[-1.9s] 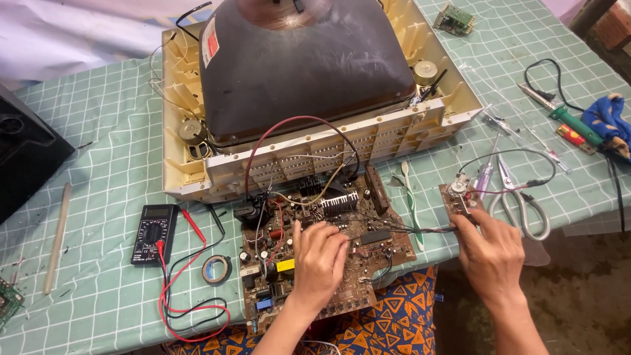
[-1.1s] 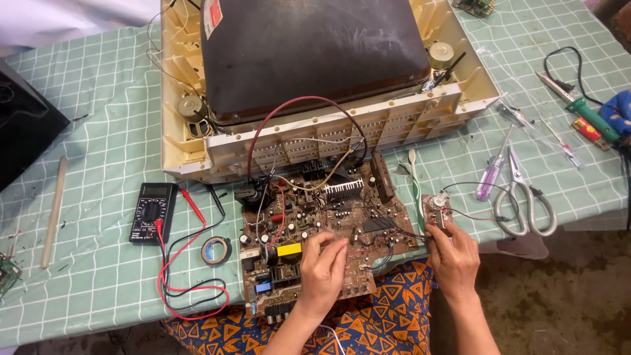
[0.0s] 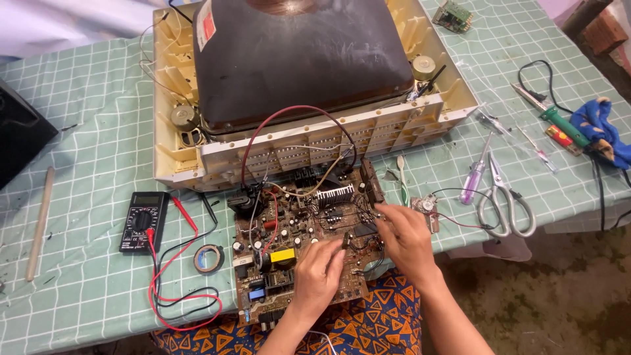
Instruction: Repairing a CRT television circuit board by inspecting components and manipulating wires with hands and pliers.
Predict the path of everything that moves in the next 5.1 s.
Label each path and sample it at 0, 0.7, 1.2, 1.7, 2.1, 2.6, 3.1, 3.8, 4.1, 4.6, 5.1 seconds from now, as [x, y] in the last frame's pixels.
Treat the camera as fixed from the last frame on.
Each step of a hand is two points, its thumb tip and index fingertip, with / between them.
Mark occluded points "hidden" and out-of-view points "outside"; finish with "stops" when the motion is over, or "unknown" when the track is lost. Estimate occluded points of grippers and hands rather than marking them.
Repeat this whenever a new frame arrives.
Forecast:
thin black wire: [360, 223] [337, 215] [333, 213] [335, 214] [327, 218] [316, 214] [311, 215] [314, 209] [313, 206] [311, 209] [312, 213]
left hand: [342, 253]/[341, 241] [308, 243]/[302, 225] [302, 224]/[300, 207] [295, 221]/[296, 206] [292, 224]/[284, 203] [300, 227]/[296, 204] [303, 221]/[307, 210] [308, 220]/[316, 232] [308, 221]/[314, 234] [309, 221]/[317, 223] [309, 222]/[314, 218]
right hand: [377, 224]/[378, 207] [375, 209]/[372, 202] [371, 228]/[370, 219] [388, 220]/[384, 213] [368, 235]/[359, 227] [349, 222]/[335, 213] [314, 224]/[317, 220] [319, 209]/[313, 207] [319, 204]/[314, 204] [322, 207]/[315, 204] [320, 218]/[313, 212]

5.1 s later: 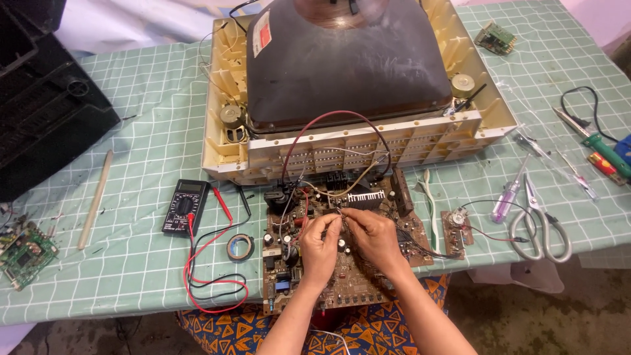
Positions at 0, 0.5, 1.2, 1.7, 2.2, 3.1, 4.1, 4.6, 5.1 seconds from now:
thin black wire: [340, 212] [351, 214] [361, 221] [354, 230] [356, 231] [360, 231] hidden hidden hidden
left hand: [337, 220]/[342, 217] [336, 224]/[329, 204] [340, 234]/[344, 224] [344, 235]/[347, 229] [349, 240]/[354, 232] [357, 240]/[357, 234] unknown
right hand: [347, 218]/[341, 212] [437, 216]/[440, 204] [381, 223]/[380, 215] [364, 237]/[362, 227] [361, 233]/[360, 225] [369, 237]/[365, 230] [239, 267]/[239, 257] [260, 234]/[257, 235] [253, 233]/[245, 232]

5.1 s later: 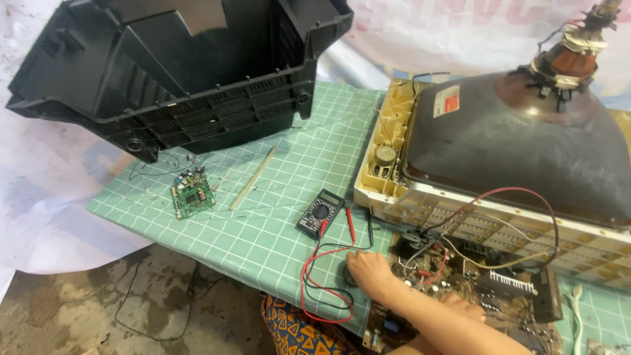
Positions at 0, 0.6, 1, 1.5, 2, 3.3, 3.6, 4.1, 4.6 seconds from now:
roll of black electrical tape: hidden [487, 348] outside outside outside stops
thin black wire: hidden hidden [492, 325] [493, 327] [498, 329] outside outside [546, 345] [533, 342]
right hand: [362, 266]/[355, 262] [487, 351]/[483, 331] outside/[577, 347] outside outside outside outside outside outside

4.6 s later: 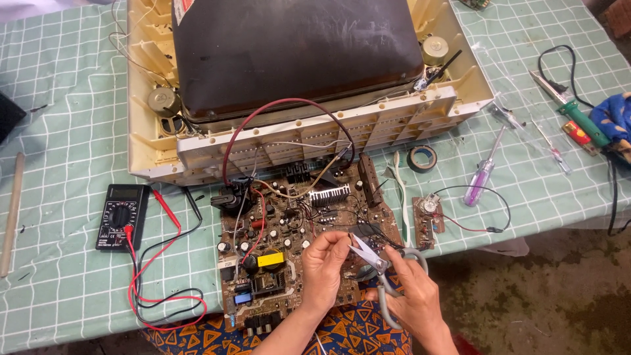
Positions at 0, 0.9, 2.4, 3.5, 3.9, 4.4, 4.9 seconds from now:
grey-handled scissors: [387, 270] [387, 267] [382, 268] [380, 268] [378, 269] [376, 271] [375, 273]
left hand: [348, 243]/[352, 239] [350, 245]/[352, 237] [353, 248]/[357, 253] [352, 248]/[354, 254] [350, 248]/[352, 255] [350, 247]/[352, 254] [357, 254]/[360, 254]
right hand: [366, 295]/[390, 248] [367, 284]/[387, 248] [363, 292]/[381, 246] [363, 291]/[378, 248] [362, 288]/[376, 250] [359, 297]/[375, 248] [358, 292]/[370, 254]

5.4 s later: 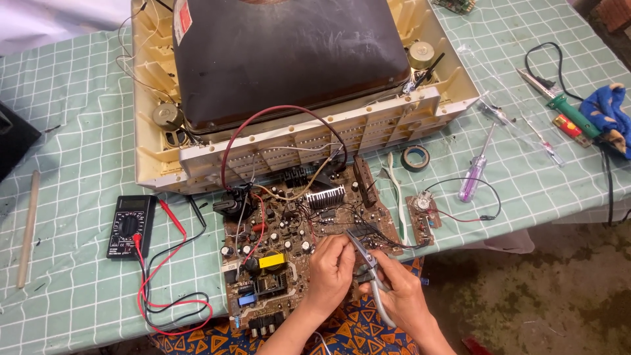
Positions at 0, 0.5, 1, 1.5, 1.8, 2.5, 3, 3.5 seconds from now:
grey-handled scissors: [373, 271] [385, 272] [537, 215] [514, 198] [498, 191] stops
thin black wire: [350, 238] [355, 239] [360, 244] [369, 247] [370, 248] [349, 249] [349, 254] [353, 258]
left hand: [352, 245]/[354, 251] [354, 246]/[358, 247] [356, 249]/[361, 246] [365, 254]/[370, 251] [366, 254]/[372, 251] [349, 257]/[351, 256] [346, 256]/[349, 260] [348, 262]/[349, 267]
right hand: [359, 285]/[370, 252] [371, 285]/[383, 248] [522, 233]/[549, 213] [506, 205]/[524, 191] [504, 187]/[520, 178] [352, 255]/[351, 247] [353, 253]/[353, 253] [359, 258]/[359, 262]

